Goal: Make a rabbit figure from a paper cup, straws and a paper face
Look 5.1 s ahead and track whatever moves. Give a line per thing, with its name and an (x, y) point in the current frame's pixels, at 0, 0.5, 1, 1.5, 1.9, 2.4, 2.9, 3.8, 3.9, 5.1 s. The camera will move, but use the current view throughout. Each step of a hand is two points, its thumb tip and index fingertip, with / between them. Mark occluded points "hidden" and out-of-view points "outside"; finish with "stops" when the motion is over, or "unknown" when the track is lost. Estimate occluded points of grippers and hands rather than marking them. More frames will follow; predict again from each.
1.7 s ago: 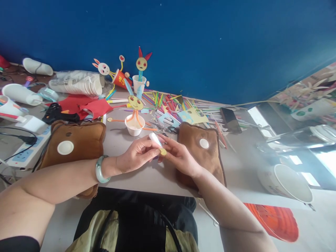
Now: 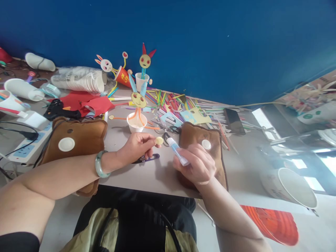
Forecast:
white and blue glue tube: (177, 151) (171, 152) (177, 150) (170, 153) (166, 152) (171, 154) (170, 154) (177, 149) (175, 149) (174, 147)
right hand: (176, 155)/(175, 151) (170, 154)/(168, 150) (175, 152)/(174, 150) (170, 155)/(167, 153) (168, 157)/(165, 156) (170, 156)/(167, 155) (170, 157)/(167, 155) (179, 149)/(178, 147) (180, 149)/(179, 147) (175, 147)/(176, 146)

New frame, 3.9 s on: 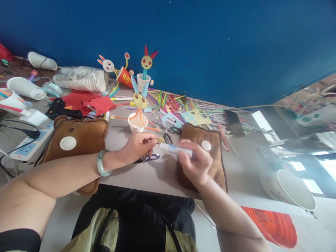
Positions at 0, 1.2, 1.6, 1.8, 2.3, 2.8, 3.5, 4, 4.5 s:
white and blue glue tube: (176, 149) (174, 148) (179, 151) (169, 150) (171, 156) (167, 153) (165, 151) (163, 149) (172, 147)
right hand: (180, 149)/(179, 148) (175, 147)/(177, 146) (179, 153)/(182, 151) (170, 155)/(170, 153) (169, 158)/(168, 160) (168, 155)/(166, 156) (166, 157)/(162, 159) (165, 156)/(162, 159) (174, 149)/(175, 147)

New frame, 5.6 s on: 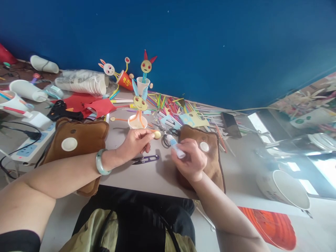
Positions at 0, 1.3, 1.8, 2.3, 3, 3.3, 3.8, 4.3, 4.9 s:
white and blue glue tube: (175, 146) hidden (153, 150) stops
small yellow paper circle: (158, 134) (161, 149) (167, 147) (160, 137) (159, 129) stops
left hand: (155, 134)/(158, 138) (161, 147)/(159, 151) (164, 148)/(163, 156) (151, 130)/(158, 124) (153, 131)/(157, 128) (156, 132)/(157, 128) (158, 132)/(156, 130) (156, 130)/(155, 131) (157, 130)/(155, 133)
right hand: (172, 148)/(175, 148) (164, 148)/(164, 147) (169, 146)/(170, 150) (166, 138)/(166, 139) (163, 129)/(165, 131) (164, 130)/(164, 132) (165, 131)/(163, 133) stops

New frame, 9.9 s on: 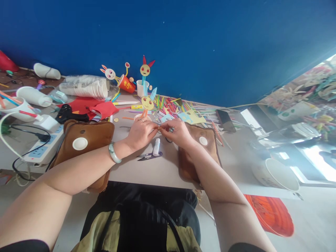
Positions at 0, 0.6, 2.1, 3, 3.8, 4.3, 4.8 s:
left hand: (158, 128)/(157, 129) (157, 130)/(158, 129) (159, 129)/(157, 131) (155, 131)/(157, 128) (165, 134)/(158, 120) (138, 124)/(139, 118) (139, 123)/(134, 125)
right hand: (160, 129)/(160, 131) (162, 130)/(164, 132) (161, 129)/(162, 132) (161, 135)/(160, 130) (159, 138)/(158, 125) (168, 119)/(164, 122) (162, 127)/(163, 125)

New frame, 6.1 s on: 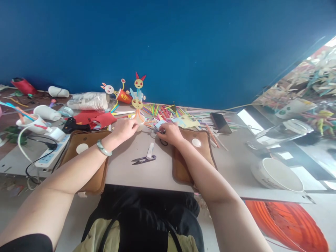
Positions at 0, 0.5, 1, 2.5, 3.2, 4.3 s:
white and blue glue tube: (150, 150) (150, 150) (150, 150) (150, 151) (147, 153) (160, 124)
small yellow paper circle: (114, 128) (114, 128) (114, 128) hidden hidden (148, 140)
paper cup rabbit with blue ears: (138, 120) (139, 119) (141, 120) (144, 116) stops
left hand: (136, 124)/(134, 127) (140, 125)/(138, 124) (137, 125)/(138, 125) (117, 128)/(116, 129) (112, 130)/(112, 130) (150, 139)/(146, 139)
right hand: (159, 133)/(161, 132) (162, 133)/(162, 133) (162, 132)/(162, 134) (156, 147)/(147, 145) (154, 150)/(146, 151) (156, 123)/(160, 124)

